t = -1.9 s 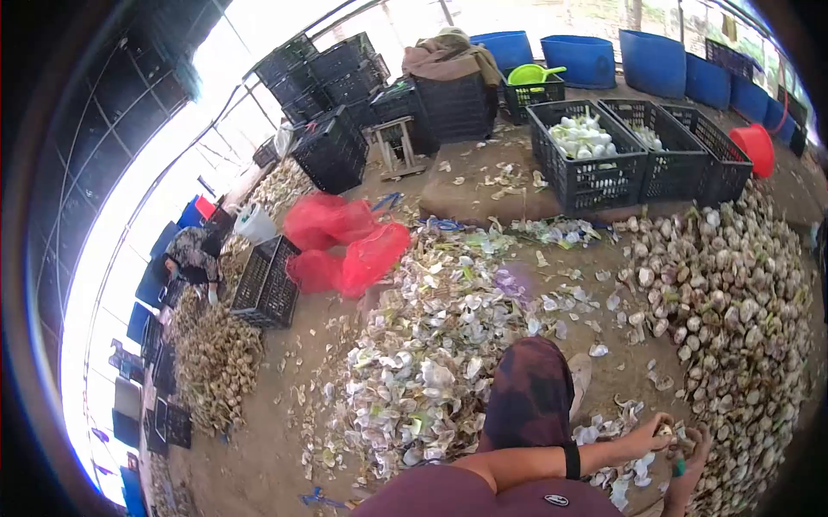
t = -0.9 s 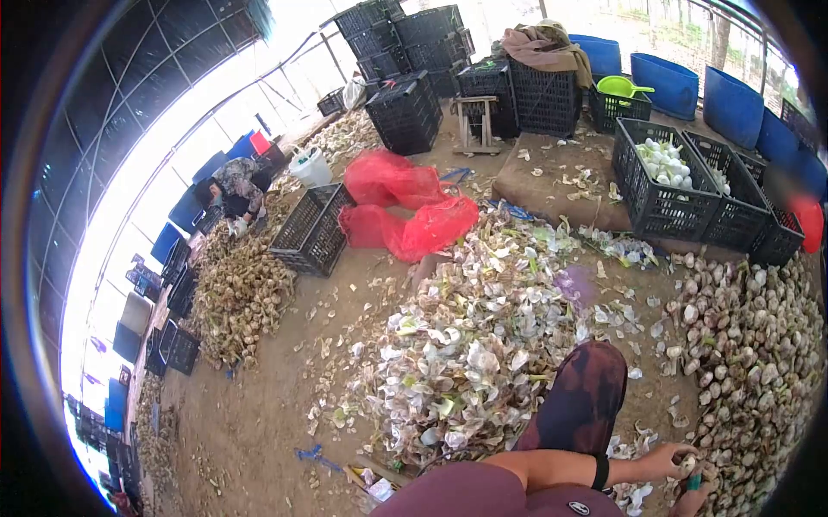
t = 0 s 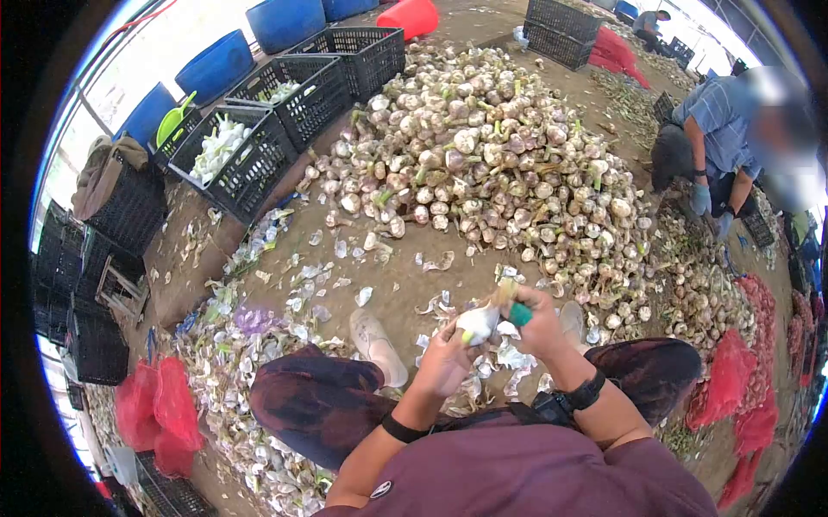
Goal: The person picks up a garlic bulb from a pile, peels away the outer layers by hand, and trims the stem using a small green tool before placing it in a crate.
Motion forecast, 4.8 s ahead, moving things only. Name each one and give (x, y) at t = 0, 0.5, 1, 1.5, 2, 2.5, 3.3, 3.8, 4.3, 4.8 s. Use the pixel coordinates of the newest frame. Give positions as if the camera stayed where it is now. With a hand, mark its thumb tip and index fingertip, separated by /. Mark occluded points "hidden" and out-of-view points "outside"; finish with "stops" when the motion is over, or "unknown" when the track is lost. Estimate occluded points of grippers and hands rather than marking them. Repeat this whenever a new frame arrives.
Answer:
garlic bulb with pale stem: (476, 324) (450, 320) (448, 322) (483, 356) (447, 330) (444, 309) (455, 321) stops
small green cutting tool: (519, 314) (501, 326) (484, 334) (500, 296) (469, 331) (478, 317) (487, 330) (492, 322) (481, 328) (486, 324)
left hand: (469, 329)/(476, 311) (446, 322)/(450, 307) (438, 323)/(454, 317) (482, 358)/(484, 339) (461, 339)/(443, 321) (454, 322)/(438, 302) (465, 334)/(447, 312) (468, 337)/(449, 313) (451, 333)/(446, 315) (460, 333)/(449, 314)
right hand: (499, 308)/(492, 305) (487, 324)/(481, 303) (480, 323)/(476, 316) (508, 288)/(501, 282) (449, 325)/(442, 309) (467, 311)/(462, 296) (484, 325)/(480, 311) (496, 312)/(493, 298) (473, 323)/(472, 316) (479, 317)/(480, 308)

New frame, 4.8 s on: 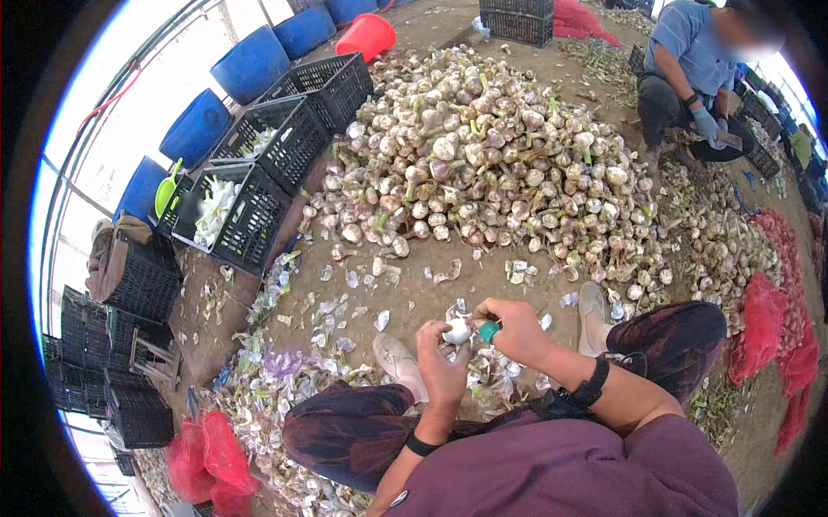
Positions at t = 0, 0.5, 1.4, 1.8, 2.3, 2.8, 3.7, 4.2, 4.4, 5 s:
garlic bulb with pale stem: (455, 332) (455, 335) (467, 338) (473, 330) (472, 327) (481, 326) (486, 340) (275, 117) (242, 101) hidden
small green cutting tool: (488, 331) (482, 341) (491, 354) (497, 344) (493, 351) (512, 340) (514, 336) (346, 143) (411, 279) (490, 236)
left hand: (467, 344)/(450, 328) (461, 346)/(447, 331) (467, 345)/(465, 323) (461, 339)/(461, 323) (463, 338)/(460, 333) (445, 338)/(442, 332) (467, 344)/(465, 337) (468, 354)/(467, 350) (464, 334)/(466, 330) (465, 325)/(462, 318)
right hand: (480, 326)/(480, 316) (481, 333)/(478, 325) (491, 346)/(465, 322) (490, 336)/(472, 315) (493, 338)/(474, 319) (490, 338)/(482, 309) (490, 339)/(477, 328) (334, 139)/(327, 149) (403, 276)/(403, 275) (489, 233)/(498, 236)

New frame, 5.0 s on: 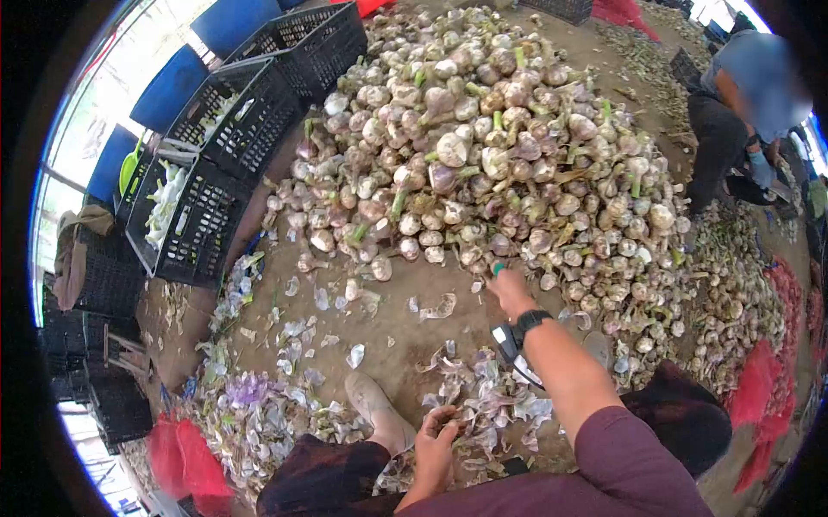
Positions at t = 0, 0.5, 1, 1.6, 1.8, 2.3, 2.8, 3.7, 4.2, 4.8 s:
garlic bulb with green stem: (481, 265) (460, 372) (479, 455) (472, 485) (472, 475) (472, 479) (470, 473) (477, 481) (470, 484) (450, 493)
small green cutting tool: (497, 269) (493, 384) (512, 452) (515, 496) (519, 480) (514, 484) (508, 471) (510, 492) (531, 454) (484, 510)
left hand: (455, 424)/(453, 410) (448, 417)/(445, 399) (493, 479)/(470, 452) (471, 491)/(461, 459) (484, 494)/(460, 460) (480, 492)/(461, 460) (486, 488)/(460, 469) (474, 483)/(464, 452) (450, 496)/(460, 464) (444, 485)/(444, 461)
right hand: (496, 267)/(507, 268) (472, 382)/(469, 352) (493, 453)/(495, 436) (497, 493)/(495, 476) (497, 478)/(493, 465) (497, 482)/(495, 469) (493, 471)/(492, 459) (496, 490)/(504, 481) (518, 449)/(520, 421) (488, 497)/(480, 497)

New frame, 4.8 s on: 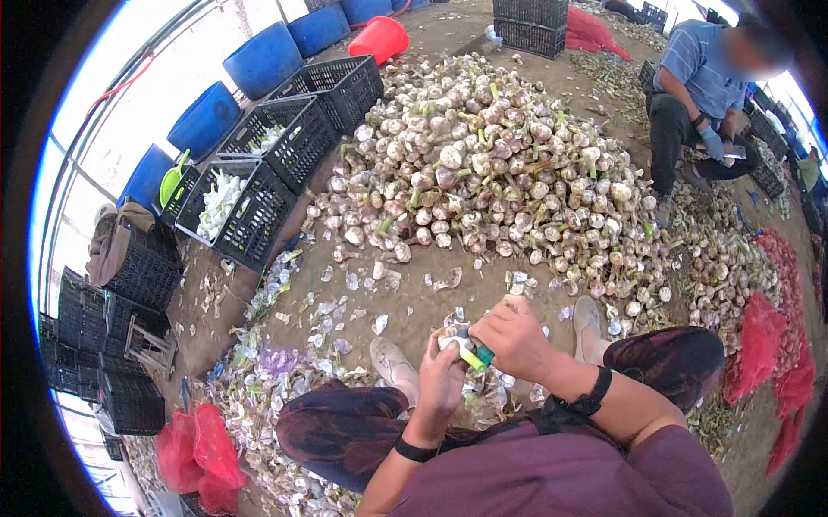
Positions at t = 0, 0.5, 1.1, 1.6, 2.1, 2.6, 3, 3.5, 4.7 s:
garlic bulb with green stem: (457, 346) (480, 356) (458, 339) (266, 96) hidden hidden hidden hidden hidden
purple-tinged garlic bulb: hidden hidden hidden hidden (472, 229) (470, 299) (472, 325) (470, 340) (467, 337)
small green cutting tool: (484, 354) (479, 351) (473, 348) (337, 216) (482, 257) (490, 292) (496, 329) (500, 346) (512, 340)
left hand: (452, 345)/(451, 327) (480, 368)/(472, 337) (459, 351)/(434, 326) (433, 343)/(412, 328) (445, 326)/(430, 316) (463, 324)/(453, 314) (485, 342)/(461, 314) (472, 349)/(465, 326) (464, 347)/(459, 326)
right hand: (486, 340)/(479, 334) (519, 321)/(514, 317) (458, 342)/(452, 332) (337, 221)/(340, 213) (488, 258)/(482, 244) (476, 286)/(476, 282) (478, 323)/(481, 318) (482, 336)/(487, 333) (499, 336)/(494, 317)

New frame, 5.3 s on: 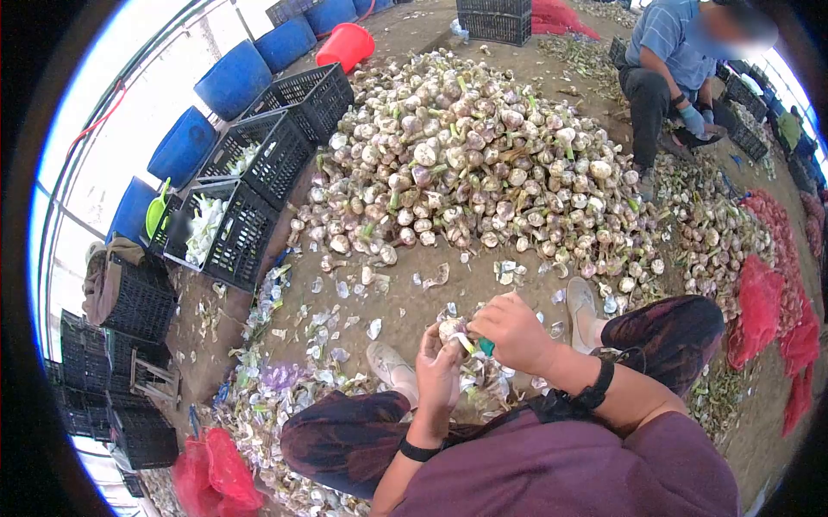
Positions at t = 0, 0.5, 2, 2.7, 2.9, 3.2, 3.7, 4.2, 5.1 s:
purple-tinged garlic bulb: (453, 332) (452, 331) (464, 343) (453, 346) (455, 346) (465, 345) (454, 343) stops
small green cutting tool: (485, 345) (480, 352) (513, 292) (475, 352) (475, 356) (491, 320) (476, 345) (496, 323) (495, 329)
left hand: (454, 342)/(444, 323) (453, 342)/(444, 326) (475, 353)/(459, 326) (464, 354)/(443, 329) (462, 353)/(444, 329) (474, 355)/(454, 325) (463, 356)/(445, 333) (466, 353)/(448, 327) (465, 361)/(445, 328)
right hand: (487, 338)/(476, 328) (481, 339)/(479, 334) (505, 293)/(502, 279) (481, 345)/(471, 335) (478, 349)/(472, 339) (495, 315)/(489, 306) (475, 342)/(471, 334) (498, 316)/(489, 305) (494, 323)/(488, 311)

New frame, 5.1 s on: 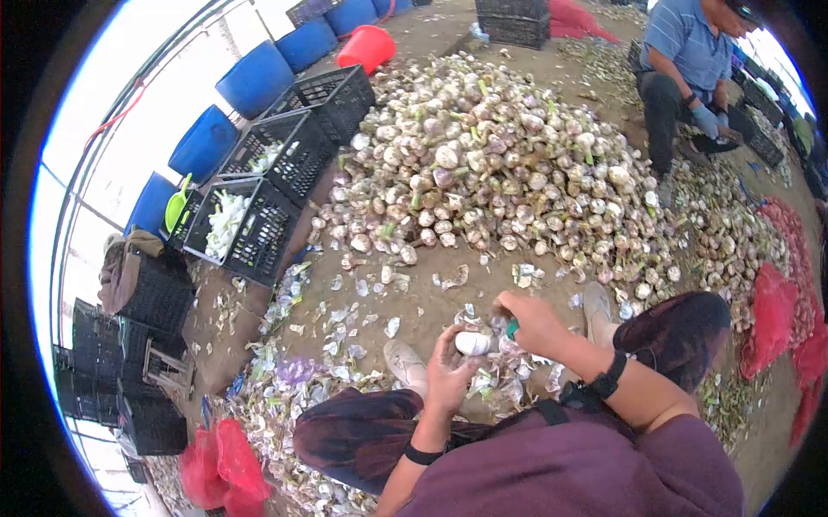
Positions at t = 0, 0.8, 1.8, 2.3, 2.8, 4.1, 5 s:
large garlic bulb: hidden hidden (541, 218) (503, 208) (476, 316) (471, 330) (483, 357)
small green cutting tool: (511, 330) (486, 329) (537, 227) (520, 212) (505, 313) (502, 327) (572, 256)
left hand: (481, 359)/(463, 326) (428, 343)/(434, 339) (458, 329)/(443, 321) (469, 323)/(451, 315) (487, 336)/(462, 303) (467, 338)/(459, 319) (463, 359)/(469, 327)
right hand: (511, 324)/(506, 311) (469, 333)/(463, 329) (534, 227)/(545, 219) (515, 208)/(519, 198) (490, 299)/(486, 306) (488, 326)/(489, 313) (554, 252)/(553, 245)

